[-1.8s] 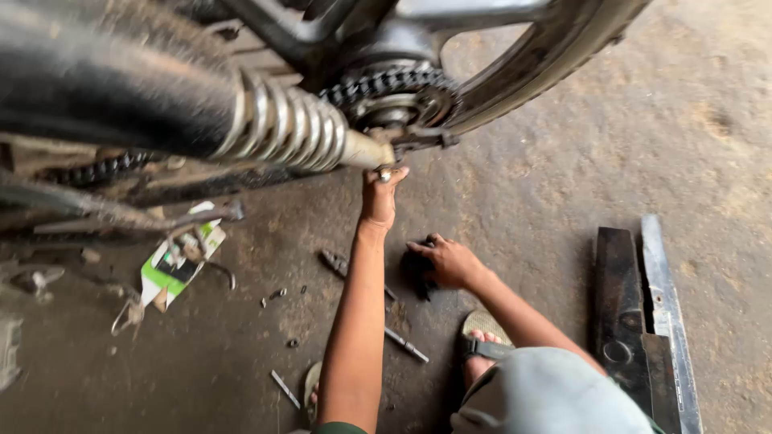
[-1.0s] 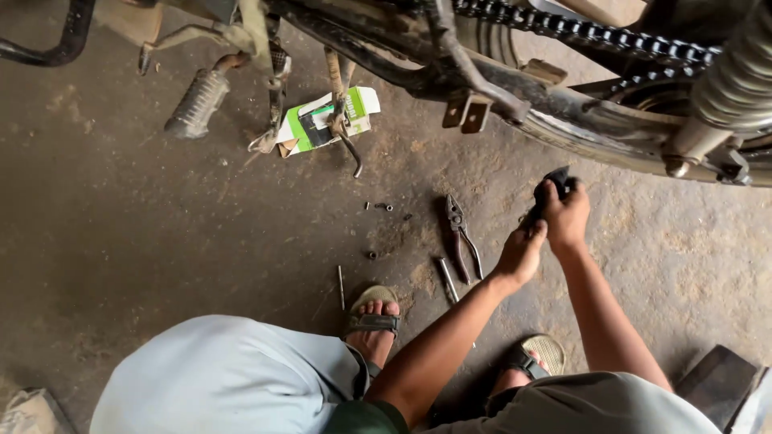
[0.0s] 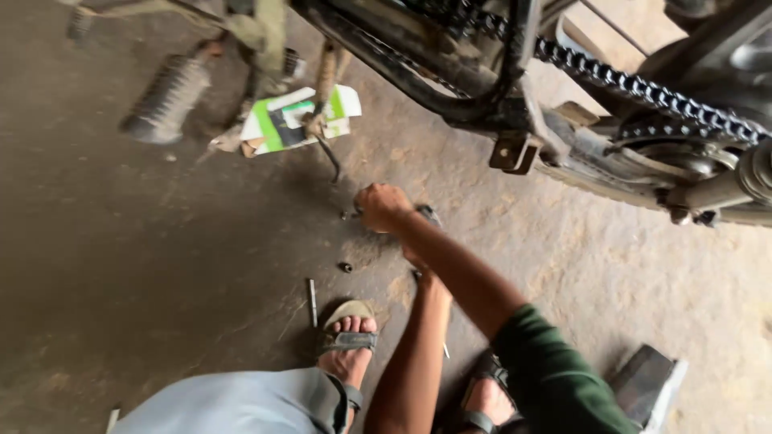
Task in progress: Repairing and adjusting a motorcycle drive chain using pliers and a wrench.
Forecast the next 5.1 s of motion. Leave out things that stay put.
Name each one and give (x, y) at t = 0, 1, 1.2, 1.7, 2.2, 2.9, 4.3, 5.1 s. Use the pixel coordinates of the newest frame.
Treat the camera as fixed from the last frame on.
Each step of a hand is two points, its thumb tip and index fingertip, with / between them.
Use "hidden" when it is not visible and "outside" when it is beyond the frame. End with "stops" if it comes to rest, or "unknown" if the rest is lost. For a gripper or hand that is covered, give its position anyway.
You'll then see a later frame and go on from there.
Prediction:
black rag: (427, 217) (486, 236) (549, 270) (682, 310) (666, 290) (691, 324) (689, 316) (646, 293)
chain master link: (359, 211) (486, 218) (531, 241) (594, 275) (575, 281) (587, 276) (587, 274) (558, 265)
left hand: (402, 213)/(423, 201) (446, 222)/(465, 207) (495, 240)/(522, 235) (628, 289)/(630, 281) (613, 255)/(599, 274) (631, 297)/(631, 265) (631, 282)/(615, 286) (593, 245)/(569, 260)
right hand: (368, 216)/(365, 205) (501, 224)/(500, 221) (557, 254)/(553, 253) (632, 296)/(620, 293) (636, 314)/(654, 293) (627, 293)/(611, 290) (634, 294)/(623, 285) (607, 298)/(614, 291)

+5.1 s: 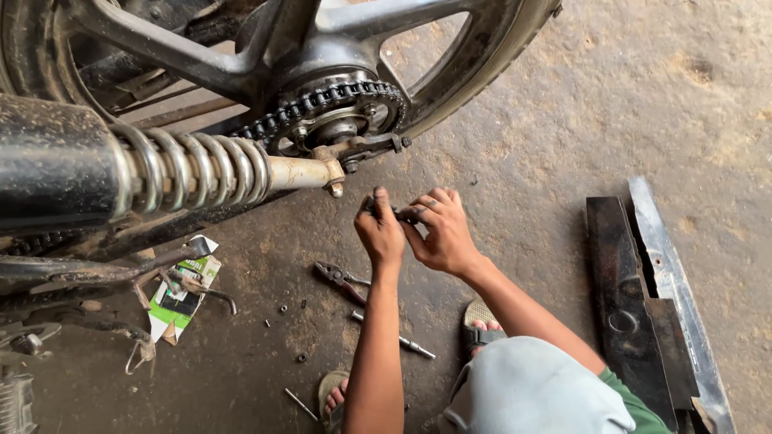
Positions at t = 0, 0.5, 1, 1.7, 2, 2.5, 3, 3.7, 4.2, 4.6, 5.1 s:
black rag: (388, 215) (428, 266) (428, 266) (428, 266) (428, 266) (428, 266) (428, 266) (428, 266) (446, 246) (390, 244) (267, 315)
chain master link: (399, 213) (395, 196) (391, 171) hidden hidden hidden hidden hidden hidden hidden hidden
small dark chain link clip: (303, 304) (303, 304) (303, 304) (303, 304) (303, 304) (303, 304) (303, 304) (303, 304) (303, 304) (303, 304) (310, 289)
left hand: (378, 192)/(389, 210) (391, 198)/(393, 194) (386, 181)/(388, 176) (385, 173)/(377, 161) (383, 179)/(378, 162) (382, 179)/(383, 164) (389, 175)/(406, 167) (385, 180)/(370, 169) (412, 228)/(418, 238) (385, 224)/(390, 228) (256, 310)/(263, 312)
right hand: (407, 225)/(403, 217) (403, 197)/(401, 189) (402, 171)/(417, 166) (396, 158)/(410, 156) (395, 159)/(406, 157) (394, 165)/(401, 158) (402, 150)/(413, 138) (392, 162)/(396, 129) (466, 245)/(465, 240) (409, 251)/(408, 248) (323, 304)/(317, 301)

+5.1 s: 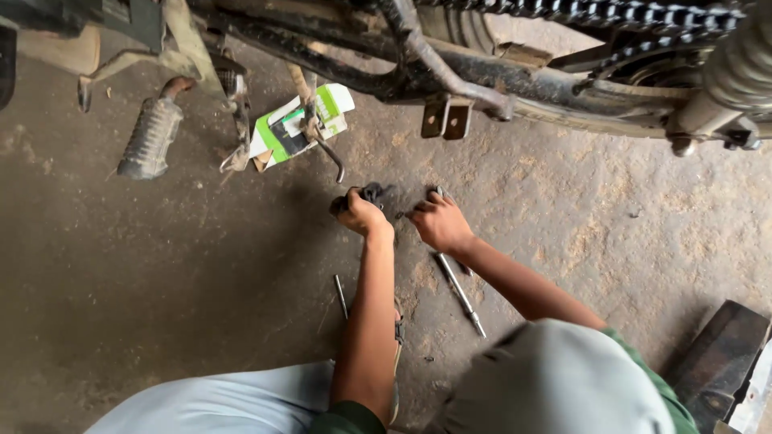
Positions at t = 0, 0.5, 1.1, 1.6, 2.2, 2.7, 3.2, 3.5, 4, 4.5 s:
black rag: (365, 199) (393, 201) (552, 195) (586, 192) (610, 185) (615, 186) (589, 194) (556, 187) (639, 174) (646, 170)
small dark chain link clip: (425, 205) (433, 194) (550, 206) (583, 204) hidden hidden hidden (639, 163) hidden hidden
left hand: (351, 188)/(355, 193) (377, 187)/(387, 193) (530, 159)/(527, 189) (549, 164)/(563, 174) (534, 176)/(594, 162) (551, 179)/(611, 158) (543, 193)/(558, 192) (518, 178)/(528, 161) (590, 147)/(579, 132) (592, 144)/(591, 132)
right hand: (417, 222)/(410, 216) (431, 193)/(433, 194) (545, 207)/(545, 194) (576, 211)/(585, 197) (604, 207)/(612, 190) (593, 194)/(598, 184) (581, 193)/(579, 189) (628, 168)/(631, 159) (631, 138)/(667, 130) (634, 137)/(664, 147)

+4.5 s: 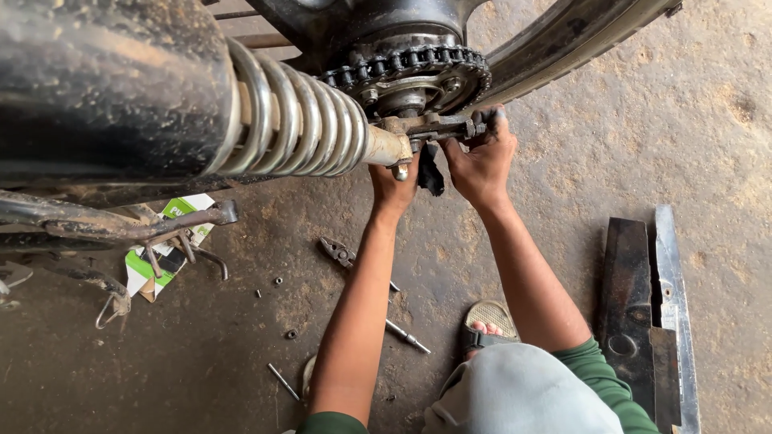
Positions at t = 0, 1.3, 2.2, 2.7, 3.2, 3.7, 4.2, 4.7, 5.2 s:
black rag: (429, 171) (336, 189) (255, 252) stops
pliers with dark red handles: (344, 257) (350, 264) (353, 258) (424, 221) (422, 209) (423, 212) (423, 209) (438, 189) (426, 217)
left hand: (419, 142)/(413, 132) (350, 164)/(343, 165) (421, 134)/(396, 119) (399, 142)/(377, 125) (393, 147)/(379, 145) (391, 150)/(377, 152) (393, 151)/(377, 146) (388, 151)/(379, 148) (388, 159)/(377, 154)
right hand: (442, 126)/(469, 125) (355, 280)/(373, 238) (366, 272)/(363, 267) (440, 260)/(428, 235) (457, 265)/(417, 207) (461, 267)/(415, 209) (456, 250)/(419, 207) (464, 195)/(447, 176) (462, 268)/(420, 220)

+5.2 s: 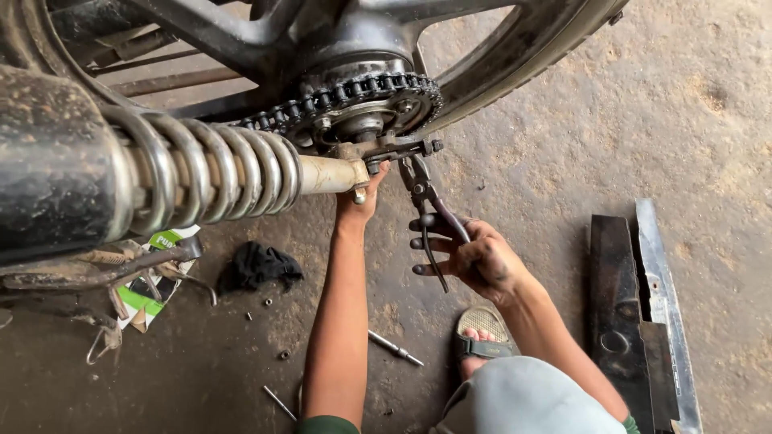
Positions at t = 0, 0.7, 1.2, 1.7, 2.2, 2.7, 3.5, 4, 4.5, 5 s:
left hand: (387, 164)/(375, 160) (381, 165)/(372, 152) (382, 163)/(373, 151) (380, 159)/(374, 150) (376, 157)/(373, 151) (374, 156)/(373, 149) (368, 161)/(363, 153) (376, 164)/(371, 151) (378, 164)/(371, 146) (375, 160)/(374, 143)
right hand: (467, 263)/(423, 219) (462, 263)/(418, 217) (461, 261)/(419, 216) (450, 255)/(418, 216) (446, 262)/(415, 205) (465, 257)/(421, 212) (445, 242)/(422, 205) (443, 249)/(414, 208) (458, 259)/(415, 210) (448, 255)/(421, 213)

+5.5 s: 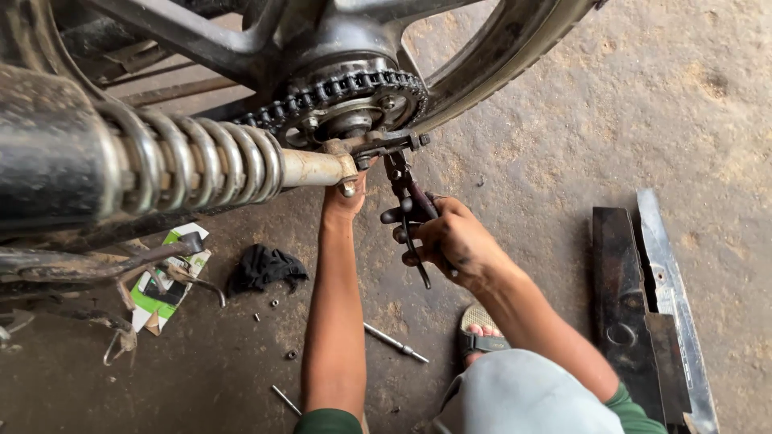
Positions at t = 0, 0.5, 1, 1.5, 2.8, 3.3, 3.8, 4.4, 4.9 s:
pliers with dark red handles: (409, 203) (425, 207) (436, 200) (432, 221) (17, 379) (46, 345) (64, 397) (371, 272) (418, 205)
metal gear shift lever: hidden hidden hidden hidden (19, 284) (50, 273) (28, 299) hidden hidden
left hand: (371, 171)/(367, 159) (371, 156)/(365, 147) (373, 152)/(365, 140) (383, 185)/(376, 173) outside/(15, 335) (42, 304)/(67, 310) (125, 335)/(145, 331) (270, 162)/(264, 156) (281, 162)/(246, 173)
right hand: (417, 234)/(414, 209) (440, 264)/(416, 220) (451, 246)/(431, 204) (444, 257)/(425, 221) (28, 395)/(42, 383) (70, 341)/(73, 348) (97, 421)/(103, 410) (395, 304)/(372, 294) (438, 245)/(414, 219)

